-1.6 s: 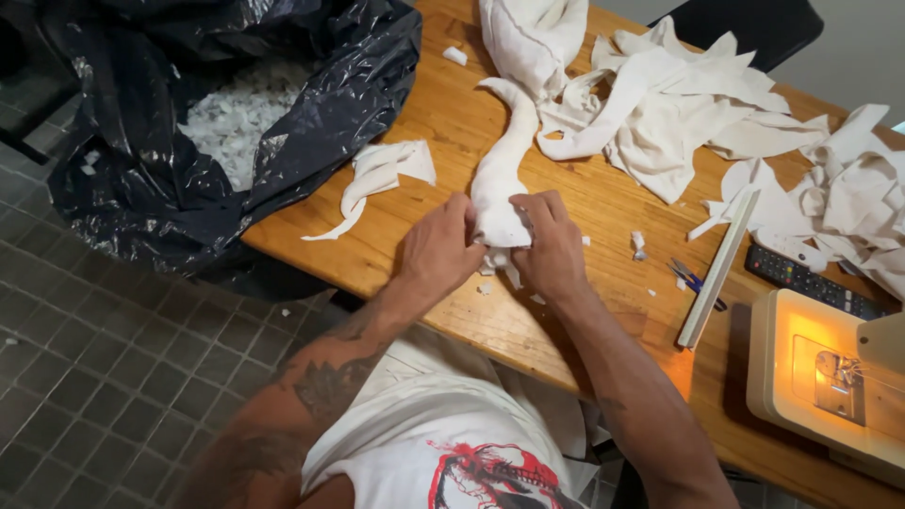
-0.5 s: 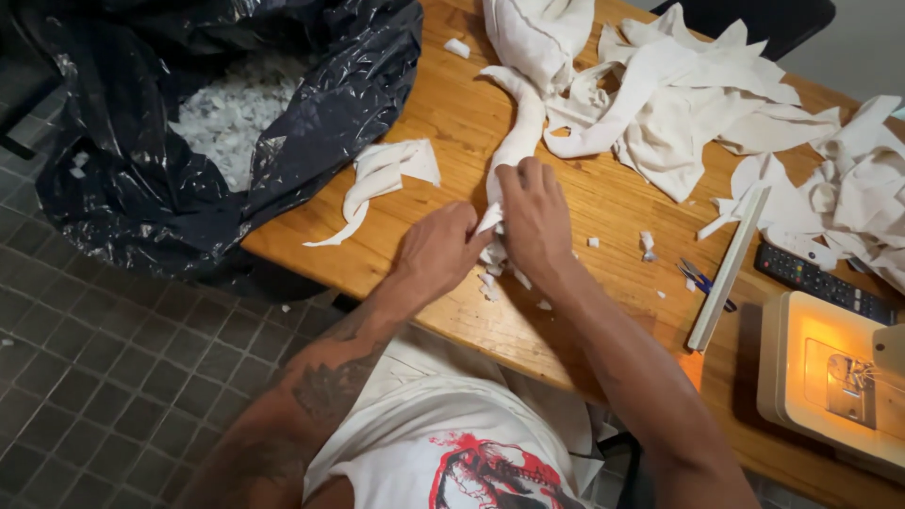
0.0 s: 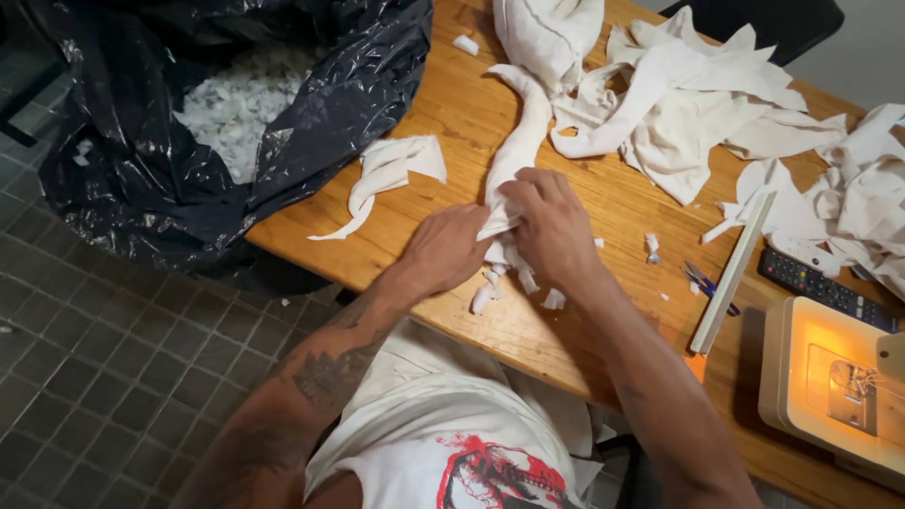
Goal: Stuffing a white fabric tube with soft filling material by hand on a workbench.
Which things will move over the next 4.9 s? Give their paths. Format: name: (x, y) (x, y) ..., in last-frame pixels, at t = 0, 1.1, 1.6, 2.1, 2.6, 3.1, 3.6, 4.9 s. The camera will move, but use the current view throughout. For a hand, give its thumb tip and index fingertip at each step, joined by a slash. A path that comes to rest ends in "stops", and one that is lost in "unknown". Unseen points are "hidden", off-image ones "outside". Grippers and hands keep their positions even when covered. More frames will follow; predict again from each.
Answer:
handful of white foam filling bits: (501, 274) (501, 274) (501, 274) (576, 280) (590, 283) (601, 285) hidden hidden
left hand: (490, 233)/(479, 234) (515, 306)/(506, 286) (524, 304)/(519, 268) (570, 336)/(550, 263) (549, 300)/(552, 266) (591, 291)/(607, 267) (603, 266)/(597, 266) (558, 237)/(568, 283)
right hand: (521, 217)/(505, 193) (554, 268)/(558, 235) (591, 256)/(600, 224) (588, 296)/(604, 257) (574, 275)/(565, 250) (611, 274)/(613, 245) (563, 309)/(611, 213) (547, 303)/(549, 303)

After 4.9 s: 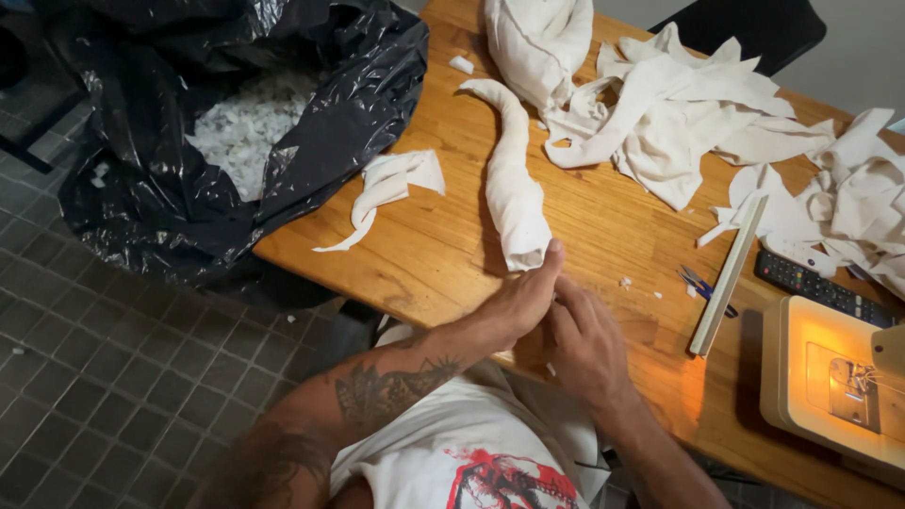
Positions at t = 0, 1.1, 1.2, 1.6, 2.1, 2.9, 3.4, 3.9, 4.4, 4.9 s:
white horn-shaped fabric tube: (511, 178) (511, 178) (511, 178) (511, 178) (512, 176) (501, 166) (509, 165) (508, 151) (505, 153) (497, 146)
handful of white foam filling bits: hidden (559, 282) (561, 282) (561, 288) (555, 301) (545, 320) (533, 300) (522, 279) (539, 274) (535, 271)
left hand: (552, 240)/(565, 286) (527, 300)/(535, 272) (530, 297)/(529, 289) (533, 283)/(495, 264) (525, 248)/(508, 255) (510, 243)/(496, 246) (523, 245)/(494, 239) (533, 212)/(536, 214) (518, 210)/(512, 217) (509, 199)/(493, 207)
right hand: (544, 305)/(546, 305) (557, 294)/(557, 291) (559, 293)/(562, 288) (549, 287)/(547, 293) (521, 258)/(528, 250) (551, 287)/(565, 252) (511, 314)/(551, 275) (515, 289)/(516, 283) (531, 287)/(530, 284) (529, 277)/(533, 272)

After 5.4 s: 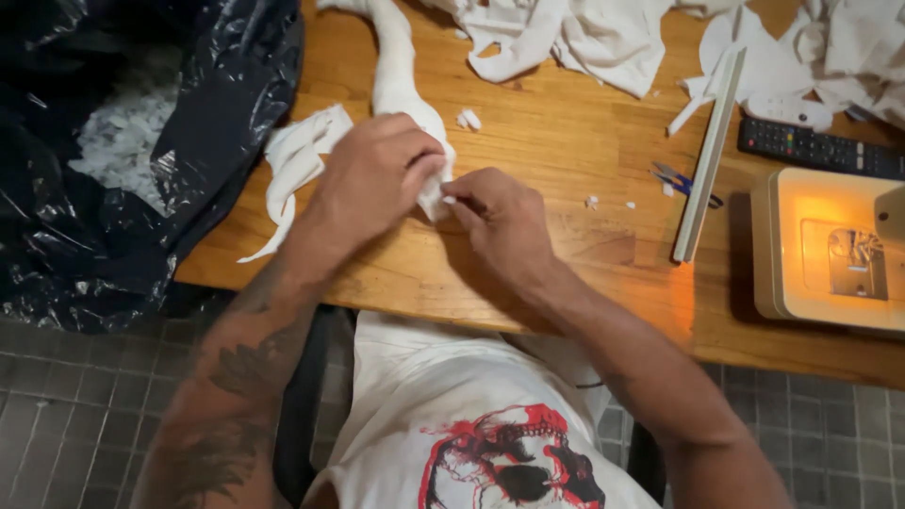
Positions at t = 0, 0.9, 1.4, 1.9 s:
white horn-shaped fabric tube: (396, 96) (392, 99) (381, 112) (386, 110)
handful of white foam filling bits: (448, 198) hidden hidden (481, 195)
left hand: (444, 156)/(437, 156) (479, 135)/(472, 138) (480, 180)/(459, 160) (468, 175)/(467, 155)
right hand: (452, 206)/(448, 190) (485, 165)/(481, 156) (466, 115)/(468, 103) (500, 210)/(488, 199)

